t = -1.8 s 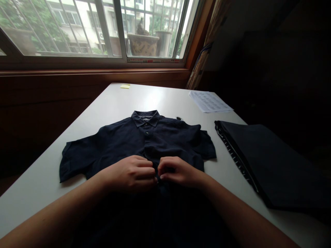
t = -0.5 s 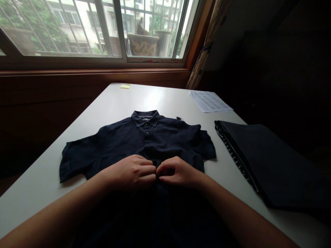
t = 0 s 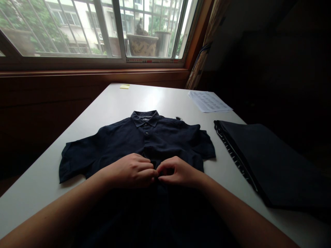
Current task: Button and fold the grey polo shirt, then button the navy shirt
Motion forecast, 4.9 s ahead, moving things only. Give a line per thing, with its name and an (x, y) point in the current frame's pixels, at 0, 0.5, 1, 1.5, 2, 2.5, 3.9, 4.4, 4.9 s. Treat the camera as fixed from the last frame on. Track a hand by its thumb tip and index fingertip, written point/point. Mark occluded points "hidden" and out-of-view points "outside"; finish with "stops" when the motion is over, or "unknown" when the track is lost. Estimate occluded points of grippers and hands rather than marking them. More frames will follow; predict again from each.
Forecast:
left hand: (154, 178)/(155, 177) (153, 178)/(151, 180) (153, 180)/(148, 181) (154, 179)/(156, 179) (153, 178)/(153, 180) (153, 179)/(148, 182) (150, 181)/(155, 181) stops
right hand: (159, 181)/(156, 178) (160, 182)/(157, 178) (161, 182)/(157, 180) (160, 182)/(157, 180) (160, 183)/(157, 180) (160, 183)/(157, 180) (161, 181)/(159, 179) (162, 179)/(162, 171) (161, 175)/(163, 168)

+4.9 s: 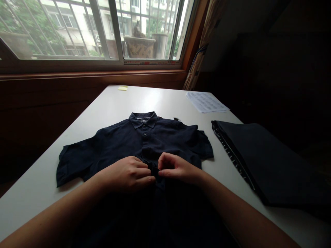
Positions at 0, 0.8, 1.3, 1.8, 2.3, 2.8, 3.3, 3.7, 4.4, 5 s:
navy short-sleeved button-up shirt: (154, 187) (153, 184) (151, 182) (151, 173) (151, 166) (151, 167) (155, 172) (154, 170) (156, 169) (158, 171)
left hand: (150, 181)/(152, 181) (139, 149)/(140, 148) (132, 146)/(131, 137) (132, 133)/(132, 126) (132, 125)/(133, 119) (132, 130)/(133, 123) (150, 178)/(151, 176) (148, 191)/(153, 176) (150, 191)/(153, 191) (150, 191)/(149, 194)
right hand: (159, 176)/(161, 169) (164, 157)/(162, 153) (165, 153)/(161, 145) (164, 145)/(160, 137) (164, 136)/(159, 131) (165, 135)/(162, 128) (164, 138)/(165, 140) (157, 185)/(161, 184) (169, 180)/(170, 181) (169, 181)/(172, 182)

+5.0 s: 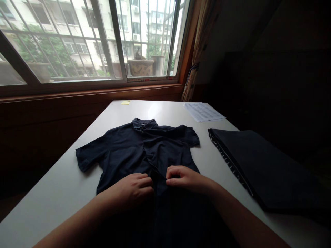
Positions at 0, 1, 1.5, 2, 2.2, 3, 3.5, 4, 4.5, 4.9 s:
left hand: (150, 194)/(149, 197) (151, 196)/(154, 197) (151, 194)/(147, 198) (153, 195)/(152, 195) (152, 195)/(152, 196) (150, 182)/(158, 179) (155, 186)/(161, 183) (155, 191)/(160, 190) (153, 189)/(156, 188) (153, 191)/(155, 192)
right hand: (167, 183)/(169, 186) (168, 184)/(172, 186) (167, 184)/(170, 187) (166, 183)/(169, 187) (166, 184)/(168, 187) (163, 186)/(165, 189) (161, 187)/(162, 189) (161, 187)/(162, 190) (167, 184)/(167, 186) (163, 182)/(165, 179)

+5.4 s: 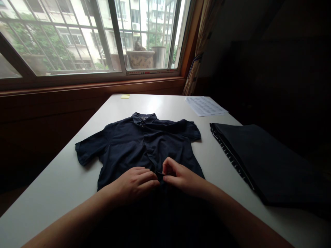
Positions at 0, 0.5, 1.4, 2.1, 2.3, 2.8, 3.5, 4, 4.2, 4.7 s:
left hand: (153, 187)/(159, 186) (152, 183)/(156, 183) (154, 194)/(155, 190) (151, 190)/(150, 191) (153, 188)/(153, 189) (153, 189)/(153, 188) (153, 189)/(150, 191) (155, 187)/(148, 194) stops
right hand: (165, 179)/(166, 174) (167, 177)/(162, 180) (168, 180)/(165, 180) (165, 179)/(165, 180) (163, 180)/(164, 180) (160, 185)/(158, 186) (160, 185)/(158, 186) (160, 181)/(162, 188) (163, 185)/(159, 186) (159, 189)/(158, 187)

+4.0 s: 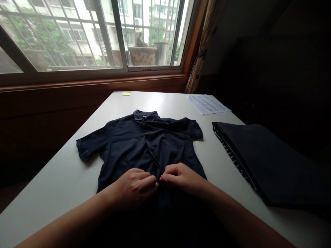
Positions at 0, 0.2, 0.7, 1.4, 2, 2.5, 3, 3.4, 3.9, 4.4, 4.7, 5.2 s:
left hand: (156, 185)/(149, 191) (156, 185)/(149, 191) (155, 187)/(149, 191) (154, 186)/(153, 186) (154, 184)/(152, 187) (153, 183)/(154, 183) (153, 182)/(155, 182) (154, 179)/(156, 178) (153, 187)/(156, 184) (151, 185)/(148, 187) (152, 185)/(147, 189) (154, 185)/(147, 191)
right hand: (161, 179)/(163, 186) (164, 183)/(160, 184) (160, 187)/(159, 185) (161, 189)/(158, 184) (161, 189)/(158, 184) (160, 186)/(158, 181) (160, 188)/(160, 184) (158, 186)/(161, 181) (161, 182)/(161, 184) (160, 182)/(161, 182) (160, 183)/(160, 184) (161, 182)/(161, 186)

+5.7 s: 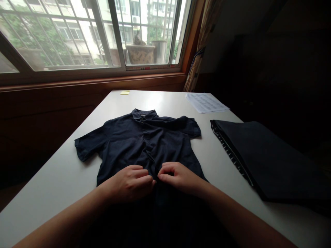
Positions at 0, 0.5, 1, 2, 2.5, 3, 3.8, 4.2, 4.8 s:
left hand: (152, 183)/(145, 189) (151, 183)/(144, 189) (152, 184)/(146, 188) (151, 184)/(149, 186) (151, 185)/(147, 189) (152, 185)/(145, 191) (149, 182)/(154, 180) (151, 179)/(156, 170) (146, 170)/(151, 171)
right hand: (161, 178)/(159, 184) (160, 183)/(157, 181) (157, 185)/(157, 183) (157, 185)/(157, 183) (158, 184)/(159, 183) (158, 183)/(160, 183) (157, 173)/(159, 174) (159, 168)/(158, 169) (158, 173)/(158, 173)

